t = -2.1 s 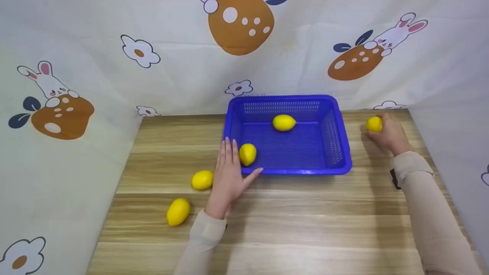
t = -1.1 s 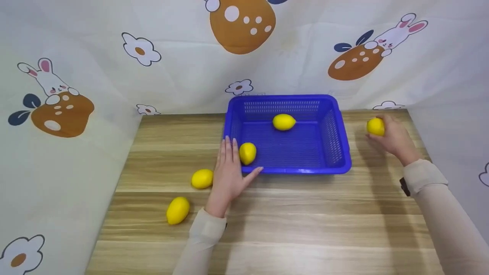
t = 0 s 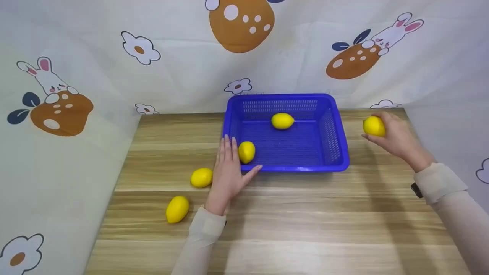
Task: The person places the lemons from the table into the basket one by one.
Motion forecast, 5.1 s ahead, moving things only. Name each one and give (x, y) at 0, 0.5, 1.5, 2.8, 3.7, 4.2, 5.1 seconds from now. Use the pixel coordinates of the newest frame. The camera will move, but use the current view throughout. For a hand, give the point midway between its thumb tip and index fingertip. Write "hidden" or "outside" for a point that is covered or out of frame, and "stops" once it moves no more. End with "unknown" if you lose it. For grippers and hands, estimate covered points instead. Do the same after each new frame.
yellow lemon: (374, 126) (372, 125) (365, 122) (334, 121) (319, 125) (316, 127) (295, 148)
right hand: (366, 128) (363, 126) (354, 124) (324, 123) (311, 128) (306, 130) (311, 131)

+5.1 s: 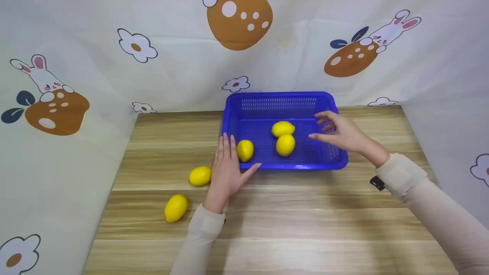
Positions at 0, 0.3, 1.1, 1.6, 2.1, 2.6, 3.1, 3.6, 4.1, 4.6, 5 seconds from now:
right hand: (310, 129) (317, 131) (329, 141) (328, 148) stops

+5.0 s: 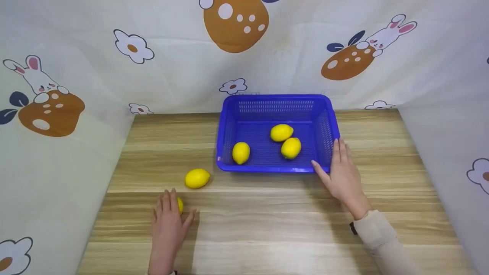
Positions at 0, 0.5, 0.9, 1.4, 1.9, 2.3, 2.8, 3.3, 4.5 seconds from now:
yellow lemon: (173, 209) (173, 209) (173, 209) (172, 209) (174, 207) (180, 201) (190, 195) (202, 184) (231, 164)
left hand: (180, 202) (174, 203) (171, 206) (174, 209) (174, 206) (179, 199) (190, 193) (202, 183) (233, 164)

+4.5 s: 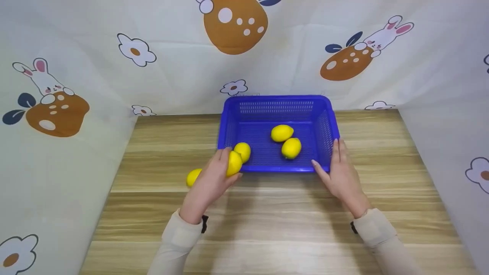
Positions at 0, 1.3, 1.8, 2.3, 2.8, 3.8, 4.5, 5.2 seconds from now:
yellow lemon: (231, 163) (241, 145) (248, 138) (257, 133) (262, 130) (256, 139) stops
left hand: (233, 163) (243, 146) (249, 140) (258, 134) (263, 131) (262, 139) (254, 149) (244, 160)

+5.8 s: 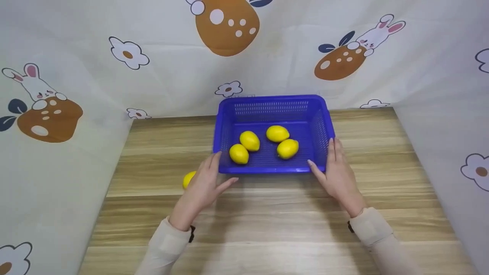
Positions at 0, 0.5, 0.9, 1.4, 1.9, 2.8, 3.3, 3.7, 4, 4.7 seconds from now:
yellow lemon: (194, 180) (194, 180) (194, 180) (194, 180) (197, 179) (196, 178) (196, 177) (196, 175) (196, 174) (192, 170)
left hand: (226, 167) (213, 169) (204, 171) (197, 174) (195, 178) (197, 181) (197, 181) (197, 179) (196, 175) (191, 171)

